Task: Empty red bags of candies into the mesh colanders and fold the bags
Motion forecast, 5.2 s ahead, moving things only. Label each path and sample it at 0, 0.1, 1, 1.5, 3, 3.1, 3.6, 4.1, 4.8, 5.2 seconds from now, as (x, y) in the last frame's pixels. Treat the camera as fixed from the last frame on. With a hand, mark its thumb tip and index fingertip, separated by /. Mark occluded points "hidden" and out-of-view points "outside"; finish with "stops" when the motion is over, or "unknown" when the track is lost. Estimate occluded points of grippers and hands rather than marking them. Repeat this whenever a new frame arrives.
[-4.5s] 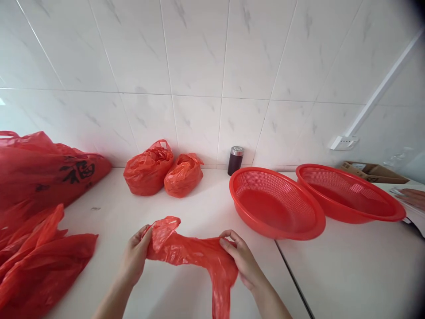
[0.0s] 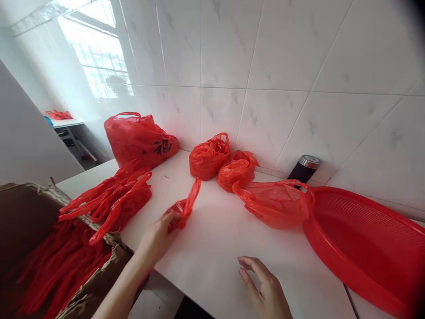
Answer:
red plastic bag of candies: (181, 211) (205, 229) (246, 263) (249, 253) (250, 266) (244, 264) (253, 261) (243, 243) (251, 235) (251, 235)
pink wrapped candy with white label: hidden hidden hidden hidden hidden hidden hidden (248, 240) (258, 228) (258, 229)
left hand: (177, 229)/(181, 222) (199, 247)/(206, 240) (226, 251)/(228, 233) (223, 226)/(226, 223) (237, 305)/(241, 286) (228, 300)/(230, 285) (235, 258)/(242, 263) (235, 226)/(241, 224) (255, 227)/(252, 238) (252, 226)/(250, 236)
right hand: (242, 270)/(237, 263) (243, 269)/(238, 258) (292, 275)/(290, 253) (317, 264)/(312, 261) (254, 274)/(253, 271) (261, 267)/(261, 266) (254, 261)/(249, 257) (246, 249)/(247, 230) (264, 221)/(263, 231) (266, 222)/(266, 238)

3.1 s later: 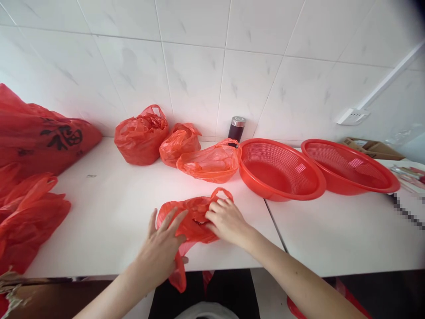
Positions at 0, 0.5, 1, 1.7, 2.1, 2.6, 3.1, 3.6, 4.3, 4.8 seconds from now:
red plastic bag of candies: (191, 222) (194, 215) (189, 206) (188, 195) (188, 195) (188, 195) (188, 195) (188, 195) (188, 195) (191, 201)
pink wrapped candy with white label: hidden hidden (199, 202) (201, 189) (201, 189) (200, 188) (199, 186) (196, 182) (200, 195) hidden
red and gold wrapped candy: hidden hidden hidden hidden hidden hidden hidden (209, 193) (210, 181) (207, 199)
left hand: (187, 255)/(187, 244) (183, 221)/(193, 221) (184, 196)/(190, 192) (198, 189)/(198, 199) (196, 188)/(196, 198) (196, 192)/(196, 202) (193, 188)/(192, 196) (191, 182)/(195, 188) (196, 195)/(189, 205) (197, 197)/(201, 191)
right hand: (209, 216)/(210, 216) (202, 215)/(198, 215) (199, 210)/(198, 195) (204, 180)/(207, 189) (206, 180)/(209, 193) (206, 181)/(206, 195) (208, 180)/(207, 193) (207, 193)/(207, 191) (214, 176)/(212, 183) (217, 192)/(209, 188)

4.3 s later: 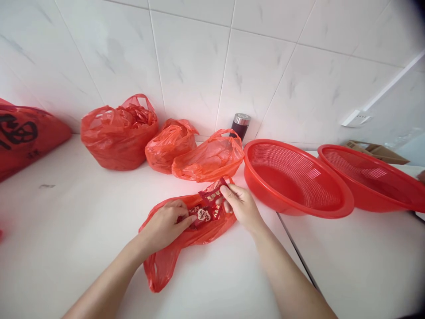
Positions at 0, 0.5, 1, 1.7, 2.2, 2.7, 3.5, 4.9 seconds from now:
red and gold wrapped candy: (215, 195) (209, 218) (219, 196) (203, 206) (210, 205) (204, 204) hidden hidden
left hand: (196, 214)/(185, 229) (197, 218)/(201, 207) (198, 221)/(197, 223) (197, 207)/(199, 215) (189, 209)/(193, 208) (187, 209)/(187, 212) (187, 225)/(189, 217) (180, 262)/(167, 266)
right hand: (221, 188)/(218, 198) (223, 207)/(211, 202) (224, 197)/(222, 195) (212, 203)/(211, 198) (215, 195)/(216, 202) (212, 205)/(212, 202) (197, 237)/(193, 218) (223, 191)/(218, 186)

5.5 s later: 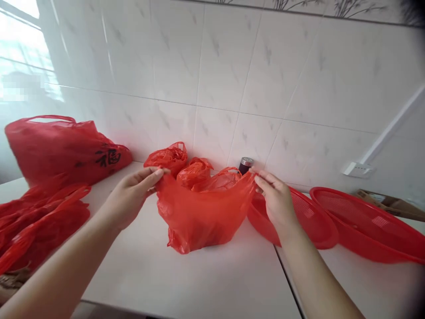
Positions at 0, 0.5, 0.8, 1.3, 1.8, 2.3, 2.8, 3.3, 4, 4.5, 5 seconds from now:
red plastic bag of candies: (203, 214) (214, 224) (212, 240) (199, 241) (198, 236) (213, 240) (199, 246) (196, 254) (200, 241) (203, 244) (202, 244)
right hand: (255, 177)/(251, 170) (251, 169)/(246, 164) (230, 169)/(226, 164) (226, 192)/(224, 193) (225, 197)/(222, 198) (217, 197)/(207, 195) (231, 220)/(237, 233) (209, 228)/(210, 230) (217, 219)/(217, 222) (225, 216)/(224, 221) (226, 217)/(224, 220)

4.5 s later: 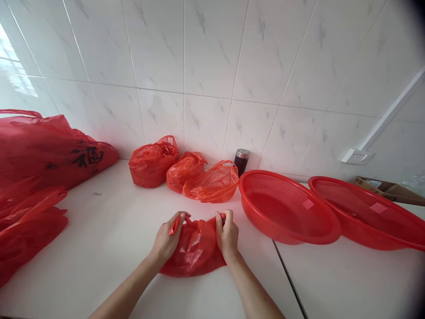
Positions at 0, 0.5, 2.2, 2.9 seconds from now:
flat red plastic bag: (37, 230) (37, 230) (37, 230) (29, 249)
left hand: (183, 216)/(190, 218) (172, 226)/(176, 230) (44, 212)/(33, 203) (59, 242)/(50, 241)
right hand: (218, 215)/(219, 220) (220, 215)/(219, 218) (223, 215)/(226, 213) (212, 223)/(220, 208)

